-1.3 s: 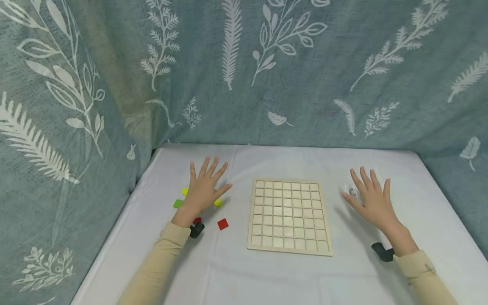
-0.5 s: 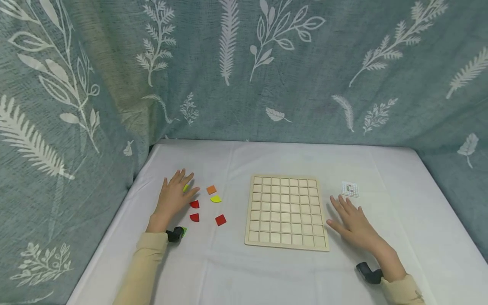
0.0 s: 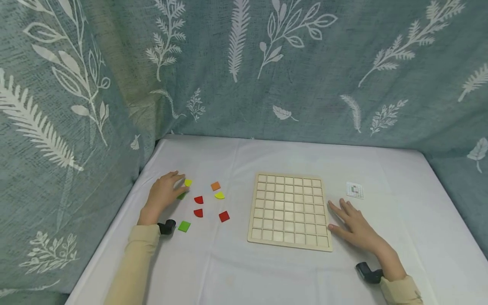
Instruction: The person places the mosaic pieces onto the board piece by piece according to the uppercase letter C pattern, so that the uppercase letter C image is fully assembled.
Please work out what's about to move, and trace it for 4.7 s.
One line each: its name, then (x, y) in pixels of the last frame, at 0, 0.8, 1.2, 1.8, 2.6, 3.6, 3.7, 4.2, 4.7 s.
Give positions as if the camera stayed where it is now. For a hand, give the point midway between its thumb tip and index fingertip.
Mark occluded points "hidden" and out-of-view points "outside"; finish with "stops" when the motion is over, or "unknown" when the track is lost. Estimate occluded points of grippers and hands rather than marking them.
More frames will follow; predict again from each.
yellow quarter-circle tile: (188, 182) (188, 182) (189, 183) (191, 183) (207, 182) (238, 181) (242, 182) (257, 181) (267, 182)
left hand: (179, 181) (180, 182) (181, 183) (183, 183) (198, 182) (229, 181) (233, 181) (248, 181) (258, 182)

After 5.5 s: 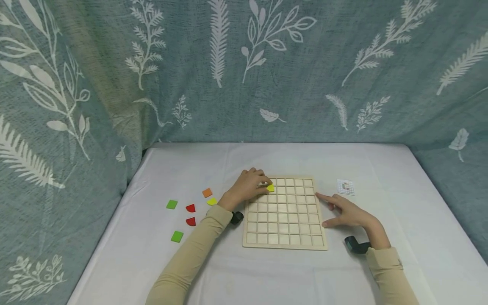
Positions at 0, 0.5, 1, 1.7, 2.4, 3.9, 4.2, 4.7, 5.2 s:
left hand: (261, 188) (263, 189) (263, 189) (261, 189) (247, 190) (216, 219) (211, 223) stops

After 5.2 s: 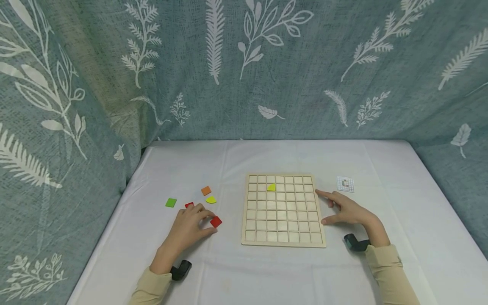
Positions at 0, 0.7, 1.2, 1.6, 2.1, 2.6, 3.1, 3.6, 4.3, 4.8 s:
red square tile: (216, 221) (219, 221) (228, 215) (234, 213) (242, 210) (250, 205) (257, 201) (266, 195) (275, 191) (279, 188)
left hand: (207, 222) (209, 221) (218, 215) (224, 212) (232, 209) (239, 205) (247, 201) (256, 194) (265, 189) (269, 186)

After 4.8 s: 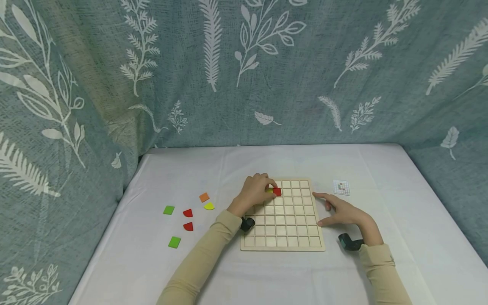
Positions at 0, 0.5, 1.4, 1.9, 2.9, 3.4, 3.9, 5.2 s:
left hand: (267, 191) (268, 191) (263, 190) (254, 192) (228, 201) (216, 206) (206, 207) (203, 205)

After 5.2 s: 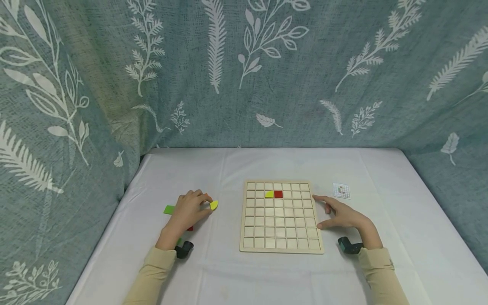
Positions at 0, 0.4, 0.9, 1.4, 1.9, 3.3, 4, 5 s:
yellow quarter-circle tile: (214, 205) (221, 206) (231, 207) (239, 208) (247, 207) (271, 199) (280, 195) (284, 197)
left hand: (204, 205) (212, 205) (220, 207) (228, 208) (236, 207) (259, 198) (268, 194) (275, 195)

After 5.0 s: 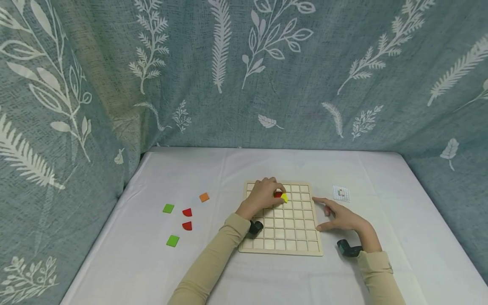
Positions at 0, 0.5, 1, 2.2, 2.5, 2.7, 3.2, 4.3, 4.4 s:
left hand: (275, 195) (277, 193) (276, 194) (267, 194) (263, 195) (260, 196) (248, 199) (214, 203) (209, 203)

